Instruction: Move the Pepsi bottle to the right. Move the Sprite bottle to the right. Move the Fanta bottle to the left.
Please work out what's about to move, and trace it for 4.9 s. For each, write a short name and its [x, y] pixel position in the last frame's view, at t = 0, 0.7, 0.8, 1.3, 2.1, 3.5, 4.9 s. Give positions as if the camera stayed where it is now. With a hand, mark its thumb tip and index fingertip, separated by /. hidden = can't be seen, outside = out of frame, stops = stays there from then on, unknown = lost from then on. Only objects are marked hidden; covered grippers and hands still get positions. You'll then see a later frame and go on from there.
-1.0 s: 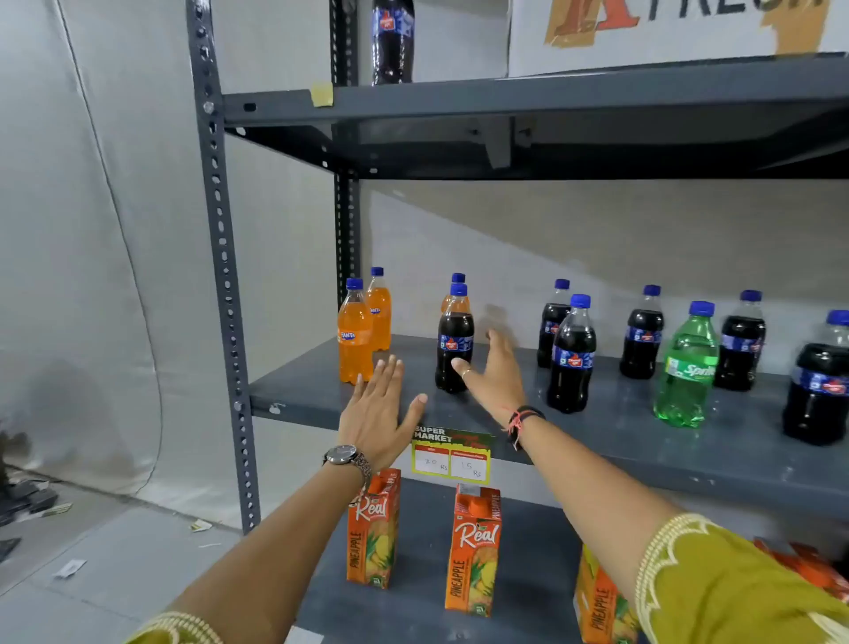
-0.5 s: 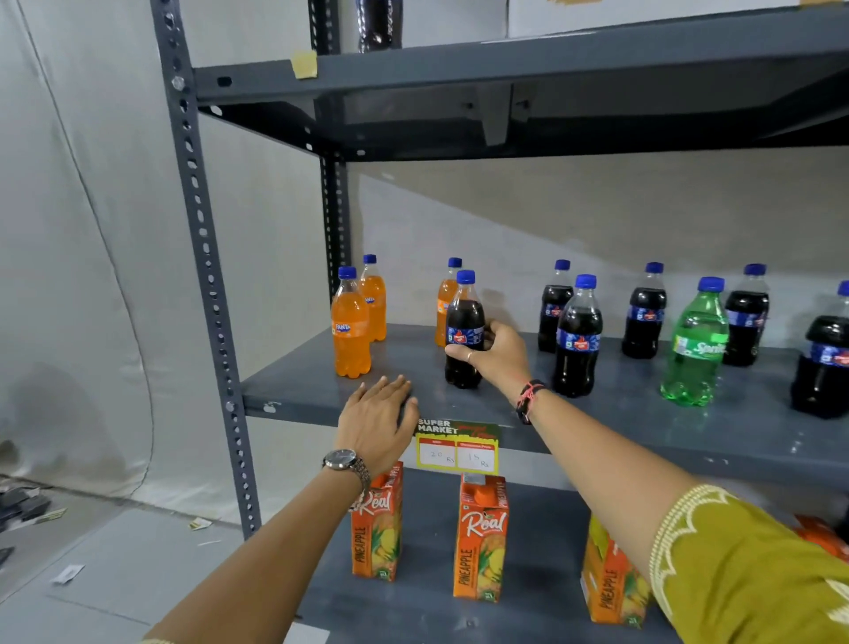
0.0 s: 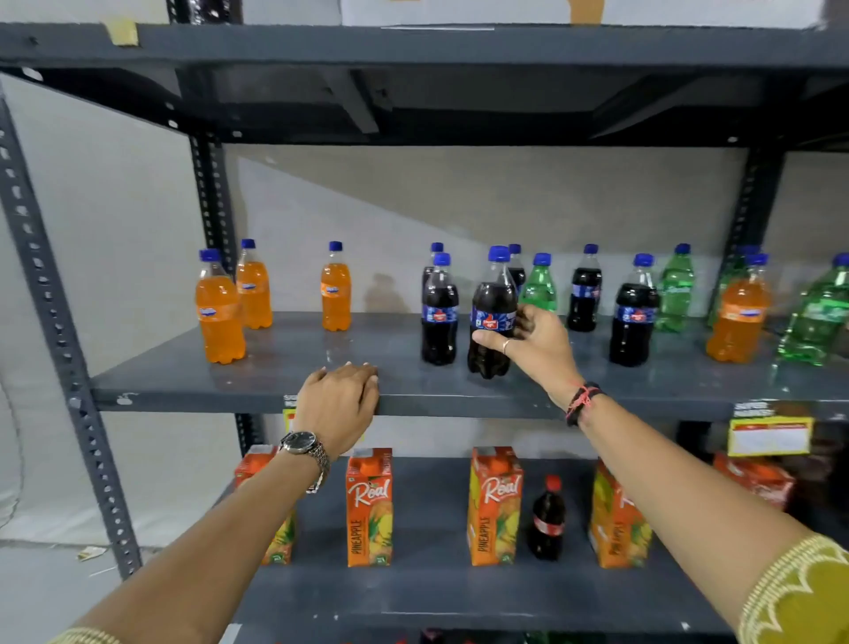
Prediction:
dark cola bottle with blue cap: [494, 316] [585, 315] stops
green Sprite bottle: [539, 288] [539, 288] [539, 288] [539, 288] [610, 313] [705, 314] [705, 314]
orange Fanta bottle: [740, 312] [740, 312] [740, 312] [740, 312] [740, 312] [740, 312] [518, 329]
left hand: [369, 378]/[371, 378] [471, 378]/[462, 375] [471, 379]/[463, 375] [471, 384]/[460, 377] [514, 389]/[496, 378] [583, 385]/[559, 378] [331, 378]/[327, 369]
right hand: [475, 336]/[492, 311] [570, 333]/[585, 312] [572, 334]/[589, 309] [567, 268]/[569, 234] [635, 262]/[633, 241] [789, 256]/[792, 243] [494, 330]/[508, 311]

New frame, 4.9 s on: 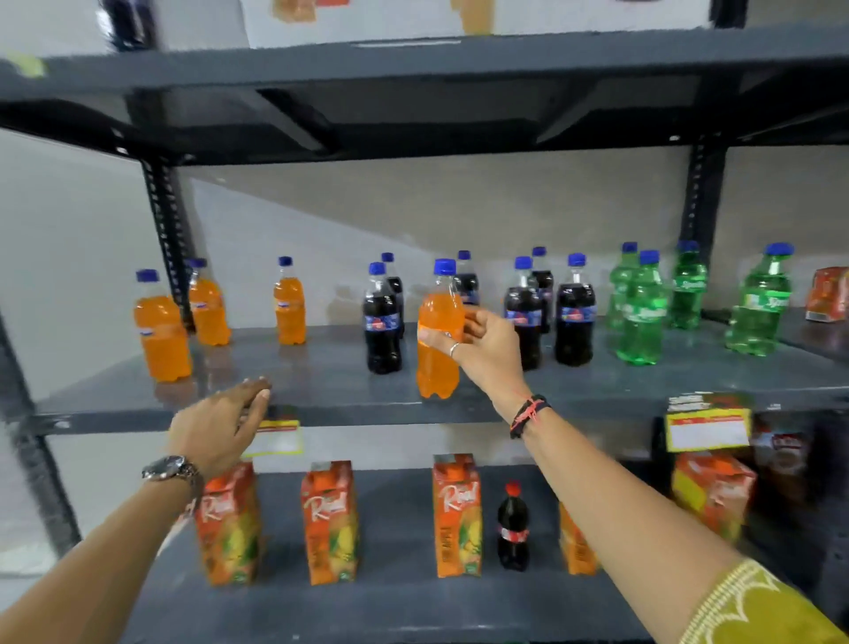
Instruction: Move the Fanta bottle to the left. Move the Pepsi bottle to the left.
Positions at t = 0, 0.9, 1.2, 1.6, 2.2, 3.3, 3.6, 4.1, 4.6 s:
dark cola bottle with blue cap: [523, 315] [523, 315] [523, 315] [523, 315] [523, 315] [523, 315] [514, 316] [476, 317] [476, 315]
orange Fanta bottle: [440, 333] [260, 329] [263, 329] [264, 329] [267, 328] [253, 331] stops
left hand: [261, 391]/[263, 382] [143, 378]/[132, 358] [170, 375]/[151, 353] [170, 373]/[154, 358] [174, 364]/[152, 355] [410, 350]/[369, 339] [403, 361]/[371, 347] [402, 357]/[376, 345] [400, 355]/[360, 338]
right hand: [414, 336]/[434, 316] [229, 351]/[285, 315] [243, 372]/[282, 338] [246, 374]/[278, 348] [246, 372]/[279, 349] [508, 355]/[548, 323] [499, 358]/[518, 338] [466, 365]/[482, 338] [468, 358]/[496, 335]

